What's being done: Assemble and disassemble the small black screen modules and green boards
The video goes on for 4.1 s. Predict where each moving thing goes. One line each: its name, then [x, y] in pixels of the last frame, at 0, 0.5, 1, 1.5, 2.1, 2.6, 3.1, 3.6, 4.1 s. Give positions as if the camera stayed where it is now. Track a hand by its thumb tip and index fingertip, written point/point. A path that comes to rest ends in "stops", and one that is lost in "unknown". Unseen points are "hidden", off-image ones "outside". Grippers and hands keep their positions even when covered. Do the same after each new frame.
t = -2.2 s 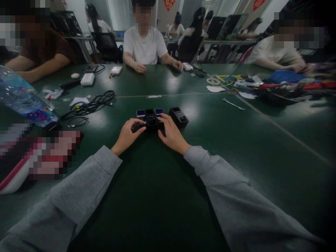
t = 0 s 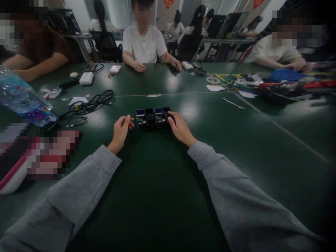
left hand: [130, 116]/[132, 121] [129, 116]/[127, 128] [133, 118]/[124, 129] [132, 121]/[123, 128] [132, 121]/[124, 128] [133, 122]/[124, 128] [133, 123]/[125, 129] [131, 128]/[125, 130] [132, 128]/[125, 130]
right hand: [170, 118]/[168, 113] [165, 121]/[168, 113] [167, 120]/[169, 113] [167, 122]/[169, 113] [168, 124]/[171, 115] [168, 126]/[170, 114] [168, 125]/[170, 115] [167, 124]/[170, 115] [171, 120]/[174, 113]

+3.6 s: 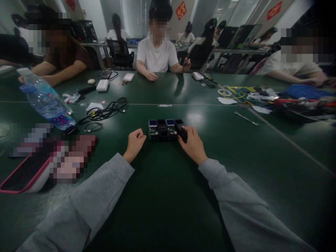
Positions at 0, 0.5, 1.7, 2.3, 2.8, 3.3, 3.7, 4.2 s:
right hand: [179, 137]/[182, 128] [183, 133]/[187, 126] [177, 141]/[181, 126] [179, 138]/[178, 128] [179, 137]/[180, 127] [180, 137]/[183, 126] [181, 137]/[182, 127] [185, 133]/[190, 126]

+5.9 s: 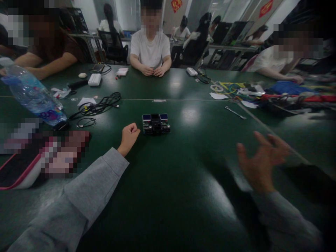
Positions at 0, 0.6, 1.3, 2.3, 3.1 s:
green circuit board with screen: [165, 123] [168, 125] [173, 127] [174, 128] [193, 146]
right hand: [239, 147]/[256, 133] [169, 135]/[171, 130] [176, 130]/[176, 125] [180, 127]/[177, 124] [193, 151]/[194, 136]

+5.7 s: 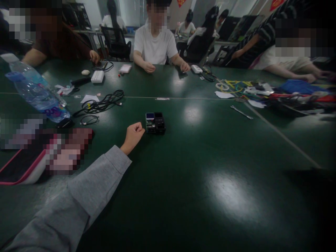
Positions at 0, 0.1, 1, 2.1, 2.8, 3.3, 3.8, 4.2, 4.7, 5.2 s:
green circuit board with screen: hidden hidden hidden [167, 146] [151, 179] stops
left hand: [142, 130]/[137, 133] [142, 130]/[137, 133] [143, 131]/[137, 133] [143, 131]/[137, 133] [143, 130]/[137, 133] [143, 131]/[137, 133] [143, 131]/[137, 133] [143, 131]/[138, 133] [144, 131]/[140, 132] [146, 130]/[147, 126]

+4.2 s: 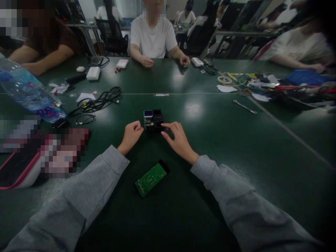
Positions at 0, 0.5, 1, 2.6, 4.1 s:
black module casing: [158, 120] [158, 120] [163, 124] [171, 121] hidden
left hand: [141, 130]/[135, 132] [142, 129]/[138, 131] [144, 129]/[145, 124] [144, 129]/[147, 126] [144, 128]/[148, 126]
right hand: [163, 133]/[161, 125] [162, 135]/[160, 126] [163, 133]/[168, 129] [174, 124]/[177, 118] [236, 144]/[258, 125]

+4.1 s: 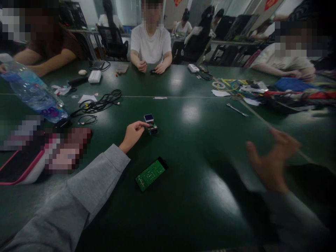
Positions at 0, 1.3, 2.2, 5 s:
green circuit board with screen: [151, 125] [162, 129] [165, 128] [273, 152]
right hand: [228, 143]/[246, 125] [165, 130]/[165, 128] [168, 126]/[167, 124] [253, 146]/[259, 140]

